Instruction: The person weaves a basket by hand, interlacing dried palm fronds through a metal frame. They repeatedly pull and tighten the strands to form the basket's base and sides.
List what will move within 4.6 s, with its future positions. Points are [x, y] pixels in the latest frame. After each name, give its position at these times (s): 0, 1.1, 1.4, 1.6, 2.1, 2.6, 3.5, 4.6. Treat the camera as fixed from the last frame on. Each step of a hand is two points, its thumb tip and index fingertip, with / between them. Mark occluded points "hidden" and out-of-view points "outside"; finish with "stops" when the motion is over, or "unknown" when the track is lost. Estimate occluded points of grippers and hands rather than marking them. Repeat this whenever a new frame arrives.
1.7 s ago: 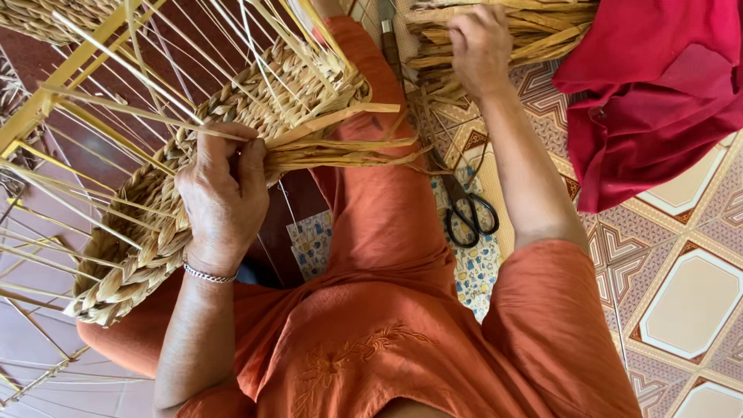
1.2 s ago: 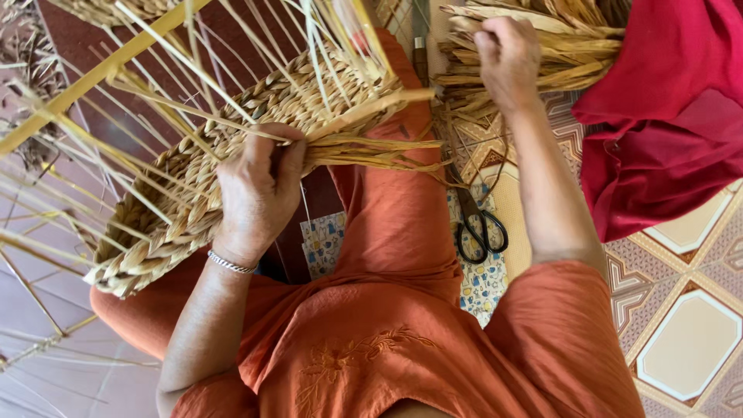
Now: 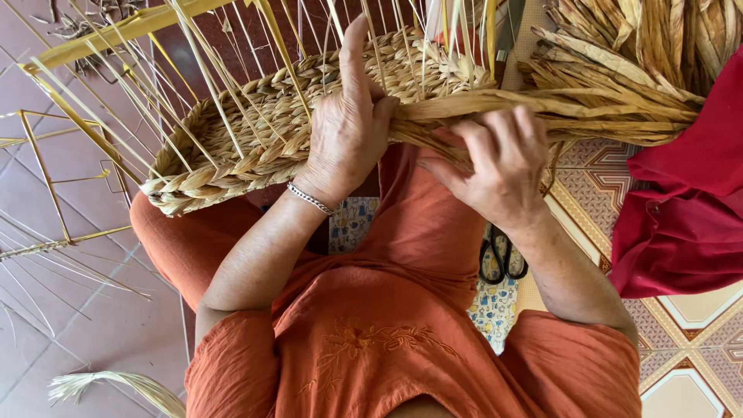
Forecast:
dried palm frond strand: [476, 104] [455, 125] [457, 98] [429, 103] [456, 109] hidden hidden hidden
left hand: [385, 95]/[360, 40] [425, 148]/[417, 116] [408, 110]/[413, 84] [404, 120]/[408, 116] [405, 81]/[380, 29] [416, 84]/[423, 78] [428, 97]/[431, 81] [403, 79]/[407, 78]
right hand: [428, 150]/[462, 130] [469, 109]/[470, 102] [473, 100]/[481, 83] [435, 92]/[462, 86] [456, 139]/[487, 115] [458, 153]/[468, 144] [463, 98]/[470, 83] [521, 156]/[549, 144]

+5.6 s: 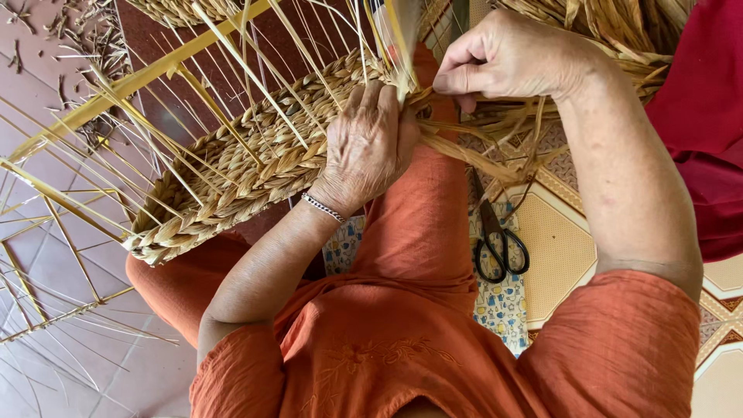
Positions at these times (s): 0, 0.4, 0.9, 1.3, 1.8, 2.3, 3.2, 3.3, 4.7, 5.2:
woven basket on metal frame: [261, 151] [255, 149] [257, 148] [259, 147] [263, 152] [261, 151] [254, 154] [254, 154] [187, 154] [156, 191]
left hand: [409, 110]/[395, 99] [387, 117]/[385, 110] [376, 96]/[378, 88] [396, 89]/[389, 55] [426, 101]/[413, 105] [397, 87]/[392, 65] [382, 75]/[385, 57] [387, 86]/[389, 52] [277, 75]/[276, 104] [78, 251]/[93, 249]
right hand: [443, 85]/[442, 89] [416, 101]/[421, 80] [418, 84]/[434, 79] [472, 155]/[469, 133] [496, 83]/[520, 69] [696, 33]/[725, 14] [410, 20]/[401, 21] [408, 47]/[393, 38] [371, 34]/[358, 52] [256, 91]/[255, 89]

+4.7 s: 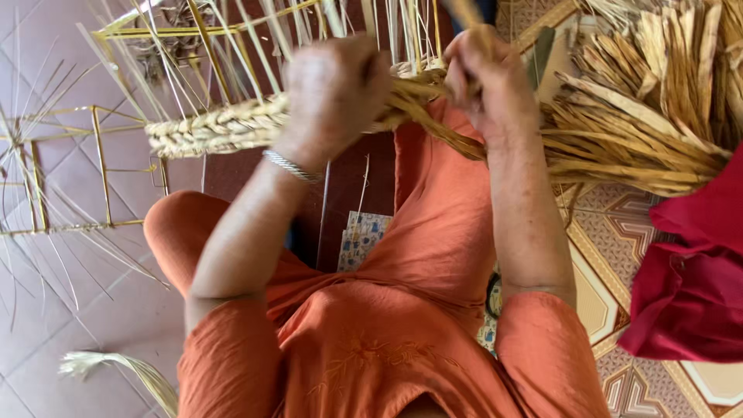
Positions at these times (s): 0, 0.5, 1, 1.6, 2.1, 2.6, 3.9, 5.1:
woven basket on metal frame: [269, 99] [219, 125] [211, 121] [204, 125] [187, 124] [159, 127] [161, 135] [270, 110]
left hand: [376, 53]/[366, 79] [124, 159]/[137, 163] [128, 168]/[133, 165] [167, 167]/[155, 151] [154, 174]/[127, 158] [189, 181]/[148, 156] [167, 185]/[155, 174] [171, 173]/[167, 168]
right hand: [469, 44]/[449, 57] [345, 62]/[342, 61] [319, 55]/[320, 61] [203, 211]/[201, 194] [204, 151]/[213, 141] [149, 147]/[150, 143] [218, 155]/[225, 145] [571, 116]/[560, 111]

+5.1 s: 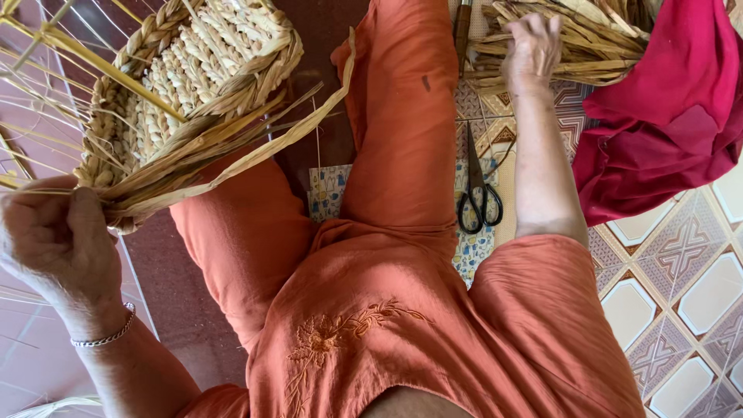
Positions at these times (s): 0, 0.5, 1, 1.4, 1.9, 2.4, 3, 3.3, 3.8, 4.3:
woven basket on metal frame: [192, 81] [182, 89] [106, 133] [94, 126] [120, 120] [112, 114] [80, 131] [94, 117] [116, 114] [144, 96]
dried palm frond strand: [540, 29] outside [121, 214] [131, 217] [152, 173] [146, 177] hidden hidden hidden hidden
left hand: [80, 197]/[72, 192] [89, 190]/[85, 192] [118, 217]/[109, 225] [128, 227]/[115, 224] [111, 180]/[87, 162] [110, 171]/[110, 161] [121, 188]/[101, 171] [131, 196]/[107, 195] [117, 159]/[16, 139] [151, 123]/[152, 143]
right hand: [518, 34]/[508, 29] outside [124, 184]/[147, 175] [131, 186]/[145, 179] [168, 169]/[165, 174] [171, 180]/[147, 168] [142, 145]/[156, 147] [155, 152]/[164, 131] [173, 134]/[189, 122] [204, 179]/[198, 163]

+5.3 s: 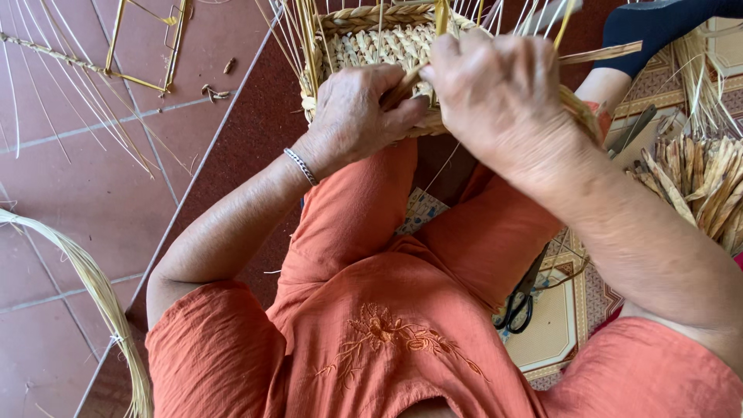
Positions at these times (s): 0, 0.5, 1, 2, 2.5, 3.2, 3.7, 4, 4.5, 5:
woven basket on metal frame: [412, 52] [424, 54] [425, 58] [423, 63] [424, 57] [406, 50] [401, 53] [393, 44] [390, 51] [388, 52]
left hand: [415, 102]/[394, 107] [407, 106]/[415, 81] [396, 86]/[387, 80] [393, 119]/[418, 91] [399, 75]/[391, 41] [408, 86]/[409, 82] [301, 22]/[293, 24] [273, 1]/[275, 11] [275, 9]/[279, 21] [283, 9]/[286, 25]
right hand: [434, 61]/[464, 62] [445, 94]/[460, 97] [424, 114]/[458, 129] [445, 134]/[456, 140] [479, 95]/[481, 87] [420, 52]/[407, 29] [432, 41]/[422, 35] [463, 43]/[446, 20] [511, 75]/[491, 98] [547, 95]/[519, 144]

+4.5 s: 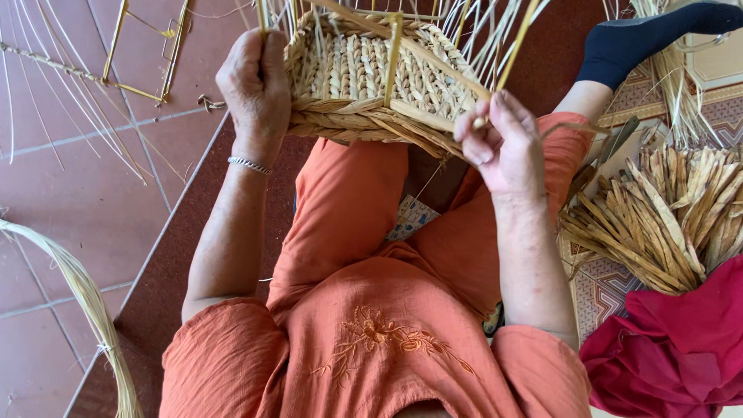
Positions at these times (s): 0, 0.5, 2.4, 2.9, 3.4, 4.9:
black scissors: [495, 319] [495, 319] [507, 277] [542, 295] [507, 147] [519, 310]
right hand: [498, 94]/[480, 115] [532, 112]/[507, 158] [509, 296]/[520, 299] [539, 306]/[546, 299] [489, 186]/[533, 133] [507, 312]/[529, 311]

